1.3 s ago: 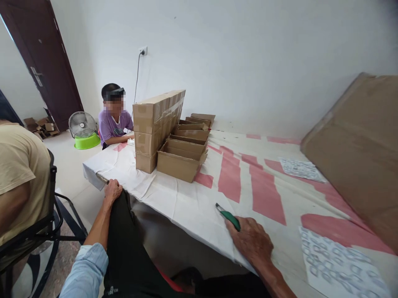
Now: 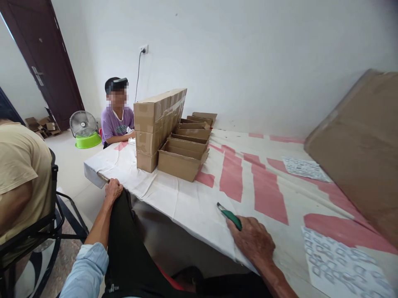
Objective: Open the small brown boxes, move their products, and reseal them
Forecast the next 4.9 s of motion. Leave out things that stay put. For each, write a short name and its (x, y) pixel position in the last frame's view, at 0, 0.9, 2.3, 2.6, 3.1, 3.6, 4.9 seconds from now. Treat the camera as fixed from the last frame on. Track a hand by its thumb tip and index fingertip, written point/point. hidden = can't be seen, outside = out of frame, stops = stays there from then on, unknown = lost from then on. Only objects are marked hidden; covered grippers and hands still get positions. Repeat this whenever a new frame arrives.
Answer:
left hand: (119, 184)/(119, 186) (120, 184)/(120, 186) (120, 185)/(120, 187) (119, 186)/(119, 188) (120, 187)/(122, 187) (120, 186)/(119, 186) (144, 195)/(145, 189)

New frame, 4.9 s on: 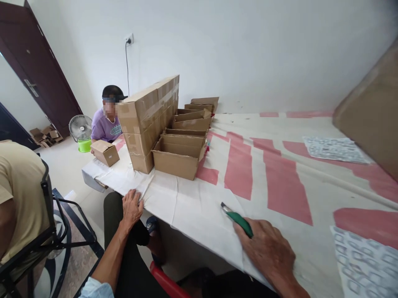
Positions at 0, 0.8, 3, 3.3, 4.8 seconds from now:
small taped brown cardboard box: (105, 152) (105, 152) (175, 189) (178, 189) (181, 206)
left hand: (140, 200)/(142, 194) (115, 182)/(113, 180) (159, 197)/(156, 180) (162, 196)/(157, 179) (159, 219)/(156, 181)
right hand: (238, 223)/(242, 222) (241, 226)/(243, 224) (243, 215)/(241, 210) (242, 214)/(241, 211) (231, 213)/(230, 209)

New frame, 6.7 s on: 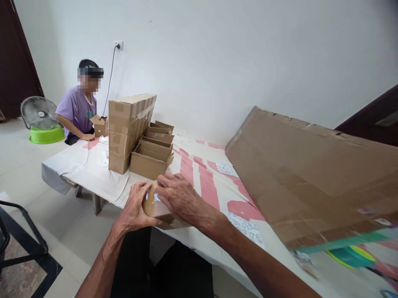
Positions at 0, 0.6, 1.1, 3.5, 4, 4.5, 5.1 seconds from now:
small taped brown cardboard box: (163, 210) (164, 211) (166, 204) hidden (135, 189) stops
small white label sticker: (157, 198) (158, 199) (170, 186) hidden hidden hidden hidden
right hand: (160, 193)/(160, 197) (161, 192)/(158, 195) (174, 182)/(173, 189) (254, 239)/(249, 242) (260, 239)/(251, 234) (269, 240)/(257, 237) (272, 239)/(259, 235)

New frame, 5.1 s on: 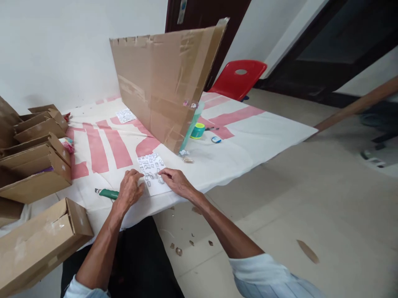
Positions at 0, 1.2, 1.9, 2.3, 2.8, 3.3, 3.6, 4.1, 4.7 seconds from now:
left hand: (141, 184)/(145, 177) (153, 174)/(157, 173) (153, 170)/(156, 172) (154, 171)/(156, 172) (156, 178)/(158, 173) (155, 177)/(158, 171) (156, 175)/(158, 175) (151, 171)/(157, 173) (132, 176)/(138, 175)
right hand: (162, 175)/(157, 176) (160, 173)/(157, 176) (165, 169)/(162, 170) (162, 169)/(157, 169) (162, 169)/(157, 168) (175, 169)/(172, 168) (173, 171)/(169, 170) (172, 172)/(169, 171) (167, 179)/(164, 179)

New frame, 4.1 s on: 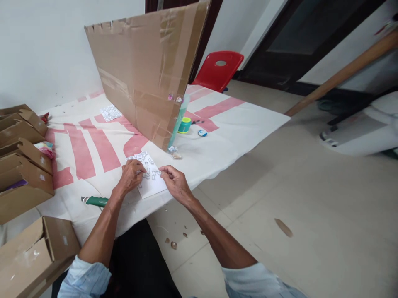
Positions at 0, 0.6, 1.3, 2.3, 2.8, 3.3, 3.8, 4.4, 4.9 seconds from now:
left hand: (140, 174)/(147, 175) (120, 181)/(127, 179) (131, 193)/(136, 191) (135, 174)/(138, 174) (135, 173)/(139, 174) (131, 171)/(139, 170) (145, 175)/(147, 174) (142, 175)/(146, 176) (137, 169)/(144, 168)
right hand: (161, 173)/(158, 172) (157, 181)/(153, 181) (141, 175)/(140, 178) (141, 175)/(141, 177) (146, 167)/(142, 168) (147, 163)/(145, 163) (145, 164)/(143, 164) (149, 158)/(150, 157) (157, 155)/(155, 156)

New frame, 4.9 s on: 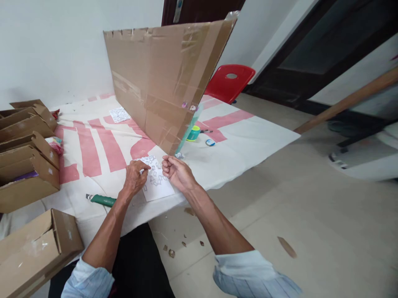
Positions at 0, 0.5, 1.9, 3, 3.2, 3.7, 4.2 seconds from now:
small taped brown cardboard box: (35, 250) (35, 250) (35, 250) (76, 243) (77, 244) (70, 253) (70, 252)
green utility knife: (103, 200) (103, 200) (103, 200) (103, 200) (103, 200) (103, 200) (116, 206)
left hand: (144, 170)/(151, 170) (154, 215)/(157, 209) (87, 295)/(91, 286) outside/(0, 286) outside outside outside
right hand: (166, 158)/(164, 159) (170, 198)/(165, 199) (146, 213)/(143, 209) (92, 260)/(93, 235) (94, 263)/(94, 235) (105, 225)/(105, 219) (112, 210)/(113, 208)

